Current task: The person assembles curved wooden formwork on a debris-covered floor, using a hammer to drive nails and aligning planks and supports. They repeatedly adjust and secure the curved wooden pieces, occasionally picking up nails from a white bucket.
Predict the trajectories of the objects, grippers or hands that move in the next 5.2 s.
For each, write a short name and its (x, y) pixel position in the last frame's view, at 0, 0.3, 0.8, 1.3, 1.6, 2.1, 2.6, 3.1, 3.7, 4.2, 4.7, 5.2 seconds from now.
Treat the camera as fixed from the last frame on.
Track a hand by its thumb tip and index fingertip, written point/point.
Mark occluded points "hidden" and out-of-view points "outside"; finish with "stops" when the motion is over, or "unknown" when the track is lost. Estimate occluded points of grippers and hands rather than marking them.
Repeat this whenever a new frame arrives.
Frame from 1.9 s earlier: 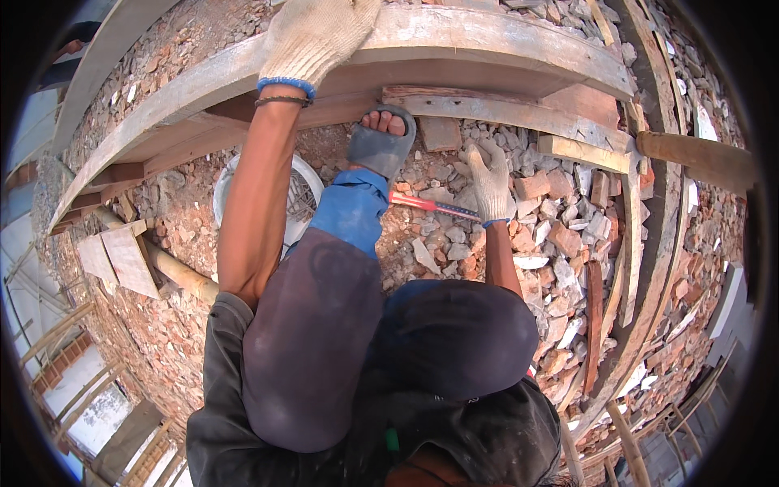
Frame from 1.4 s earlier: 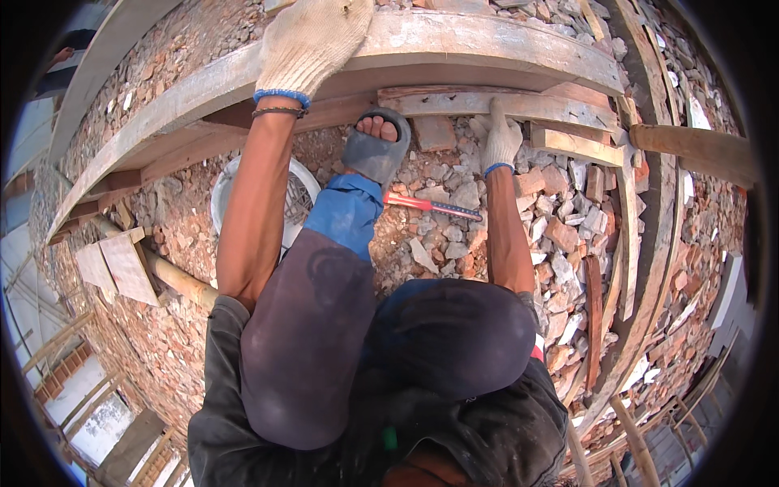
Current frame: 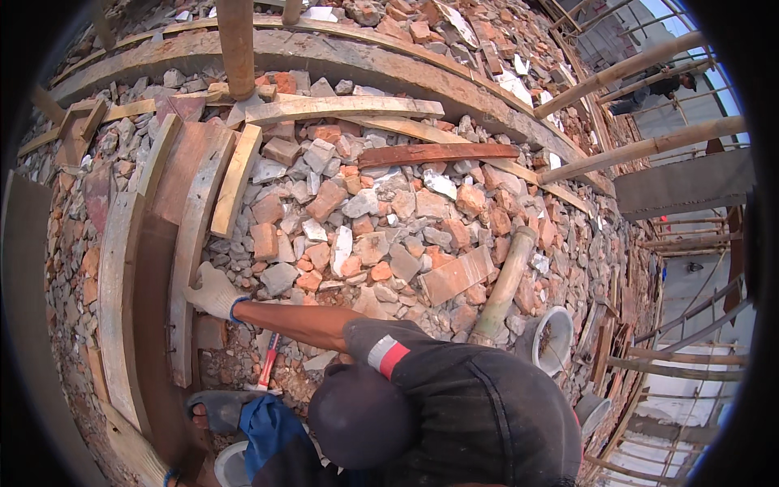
long wooden formwork panel: (152, 396) (153, 362) (153, 405) (160, 402) (162, 409) (161, 400) (171, 423) (177, 432) (166, 447) (160, 433) (161, 424) (163, 442)
left hand: (104, 408)/(102, 410) (109, 401)/(95, 398) (107, 396)/(117, 406) (110, 392)/(127, 405) (111, 393)/(130, 405) (112, 393)/(124, 405) (117, 394)/(128, 403) (113, 382)/(131, 390) (120, 392)/(121, 398) (118, 402)/(120, 404) (114, 389)/(118, 396) (104, 370)/(117, 378)
right hand: (186, 291)/(203, 281) (186, 293)/(204, 284) (196, 280)/(204, 284) (198, 333)/(206, 333) (191, 326)/(200, 329) (193, 326)/(204, 329) (193, 325)/(203, 325) (198, 313)/(204, 306) (273, 343)/(256, 331) (286, 337)/(267, 347) (289, 333)/(277, 334) (292, 331)/(281, 324)

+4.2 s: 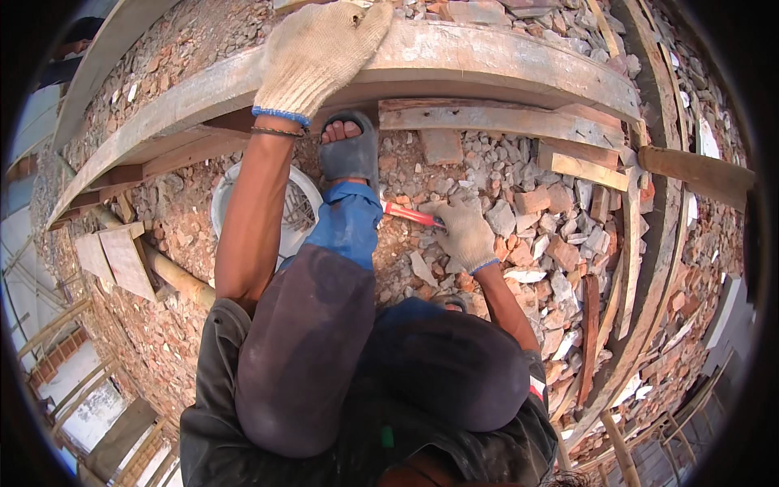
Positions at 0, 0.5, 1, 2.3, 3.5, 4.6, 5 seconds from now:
red-handled claw hammer: (421, 217) (420, 218) (425, 214) (423, 214) (452, 221) (516, 179) (493, 168)
long wooden formwork panel: (329, 88) (330, 86) (296, 85) (281, 87) (344, 84) (335, 98) (345, 85)
left hand: (371, 26)/(360, 27) (381, 20)/(352, 22) (412, 10)/(382, 24) (401, 12)/(372, 37) (399, 43)/(386, 6) (401, 129)/(400, 102) (407, 128)/(403, 97)
right hand: (443, 229)/(429, 209) (445, 231)/(440, 216) (443, 231)/(449, 218) (444, 231)/(449, 219) (472, 252)/(481, 244) (493, 218)/(494, 215) (478, 202)/(478, 202)

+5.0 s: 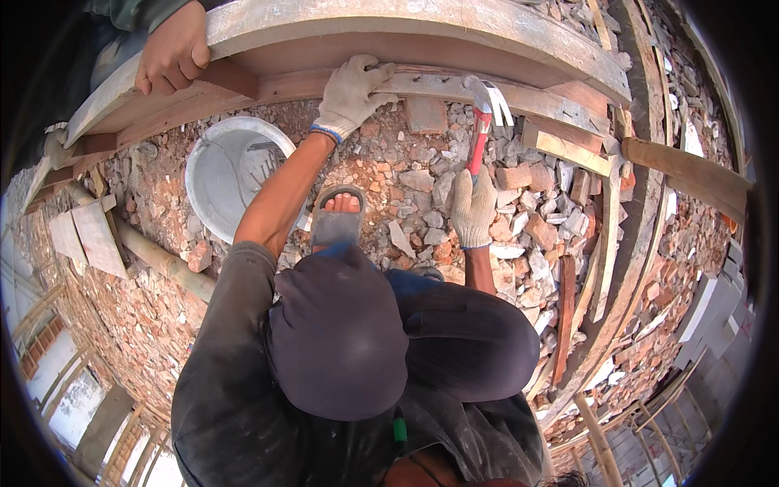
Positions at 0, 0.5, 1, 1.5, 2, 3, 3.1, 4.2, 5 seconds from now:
red-handled claw hammer: (480, 140) (510, 157) (492, 141) (470, 134) (478, 133) (498, 149) (513, 145) (607, 257) (476, 137)
right hand: (462, 173)/(461, 174) (465, 165)/(466, 166) (465, 172)/(468, 176) (463, 163)/(464, 176) (466, 162)/(469, 180) (471, 172)/(471, 192) (486, 168)/(484, 189) (539, 192)/(518, 208) (452, 163)/(460, 184)

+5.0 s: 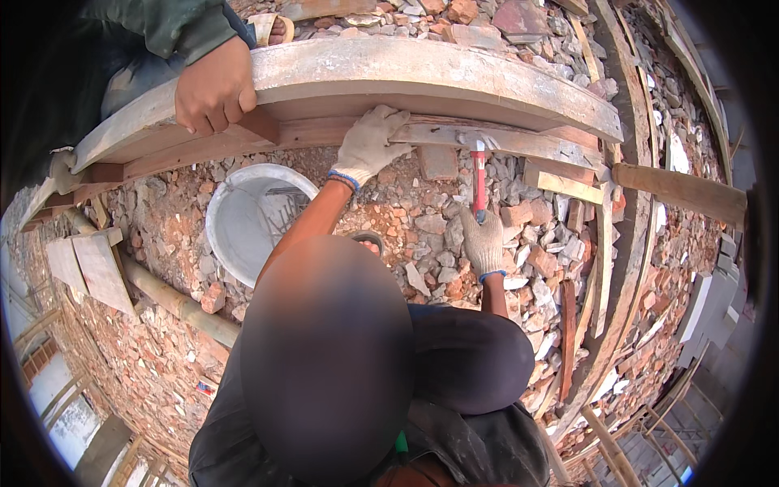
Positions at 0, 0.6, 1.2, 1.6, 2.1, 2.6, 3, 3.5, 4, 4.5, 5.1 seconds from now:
red-handled claw hammer: (480, 179) (464, 179) (461, 177) (580, 281) (578, 310) (606, 354) (656, 333) (656, 302) (572, 195) (508, 185) (505, 181)
long wooden formwork panel: (351, 95) (347, 98) (348, 92) (348, 90) (344, 90) (339, 91) (334, 92) (333, 91) (333, 90) (340, 87) (341, 87)
left hand: (405, 143)/(404, 112) (402, 141)/(401, 119) (401, 140)/(400, 120) (408, 144)/(409, 120) (406, 144)/(405, 119) (403, 145)/(400, 121) (398, 146)/(395, 118) (388, 146)/(379, 122) (397, 147)/(384, 119) (396, 146)/(387, 121) (397, 142)/(387, 113)
right hand: (460, 205)/(467, 223) (447, 211)/(458, 226) (447, 214)/(456, 227) (511, 217)/(502, 235) (512, 213)/(500, 232) (552, 228)/(534, 225) (589, 251)/(564, 265) (581, 240)/(560, 256) (518, 205)/(513, 227) (470, 214)/(473, 231) (476, 221)/(479, 226)

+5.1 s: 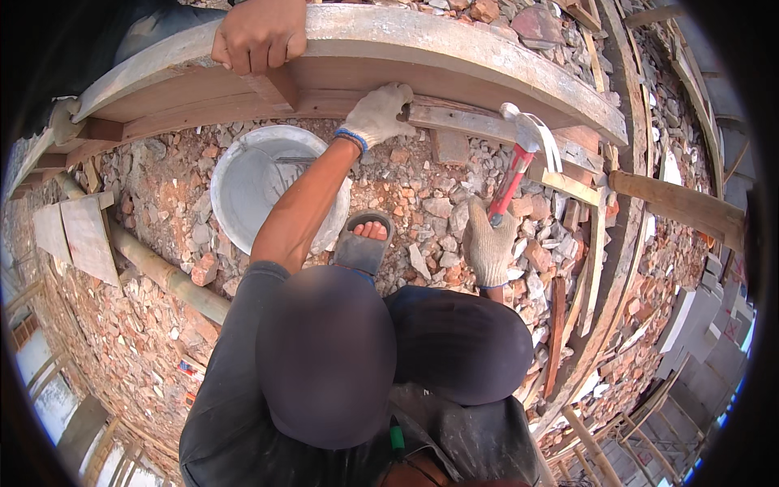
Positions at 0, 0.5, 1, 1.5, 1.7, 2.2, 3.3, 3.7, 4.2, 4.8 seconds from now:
red-handled claw hammer: (515, 173) (478, 167) (472, 155) (584, 290) (495, 159) (465, 161) (504, 290) (491, 322) (493, 314) (493, 314)
long wooden formwork panel: (368, 63) (364, 66) (375, 64) (366, 66) (370, 64) (368, 68) (361, 63) (361, 63) (361, 63) (432, 85)
left hand: (413, 125)/(406, 96) (416, 123)/(405, 98) (416, 126)/(402, 106) (417, 126)/(402, 108) (414, 130)/(397, 114) (412, 125)/(396, 107) (354, 193)/(392, 176) (205, 64)/(221, 66) (235, 84)/(278, 80) (513, 115)/(554, 64)
right hand: (484, 208)/(486, 214) (459, 195)/(465, 207) (489, 189)/(487, 193) (542, 203)/(525, 215) (467, 192)/(471, 211) (442, 196)/(447, 212) (486, 306)/(479, 320) (467, 316)/(461, 330) (433, 329)/(430, 340) (465, 335)/(462, 345)

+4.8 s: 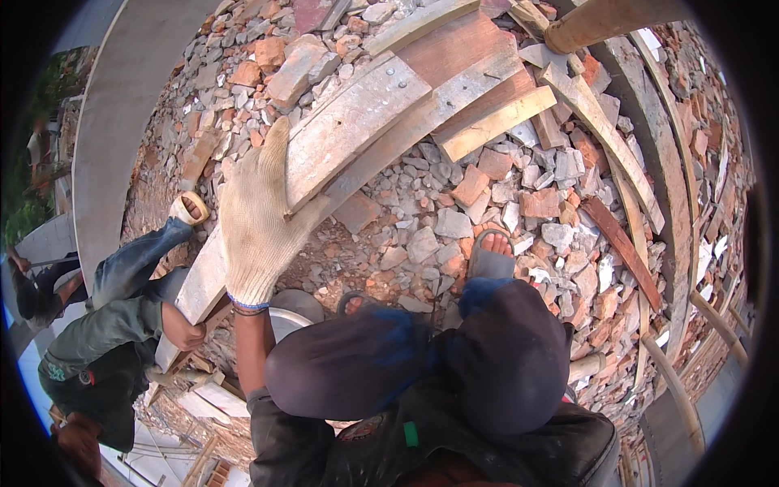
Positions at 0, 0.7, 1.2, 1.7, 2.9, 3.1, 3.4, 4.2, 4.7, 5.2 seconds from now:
short wooden formwork panel: (456, 61) (462, 64) (458, 44) (446, 40) (464, 20) (471, 27) (466, 40) (450, 59) (463, 47) (480, 62)
left hand: (318, 203)/(276, 124) (333, 203)/(279, 114) (375, 26)/(339, 11) (395, 45)/(363, 14) outside (466, 3)/outside (473, 16)/outside (448, 45)/(399, 1) (456, 41)/outside (467, 80)/(424, 14)
right hand: (522, 317)/(530, 322) (502, 100)/(510, 114) (491, 102)/(492, 100) (490, 91)/(493, 86) (500, 84)/(492, 81) (498, 93)/(485, 87) (521, 109)/(493, 93) (551, 119)/(515, 101) (515, 88)/(502, 80) (514, 91)/(513, 92)

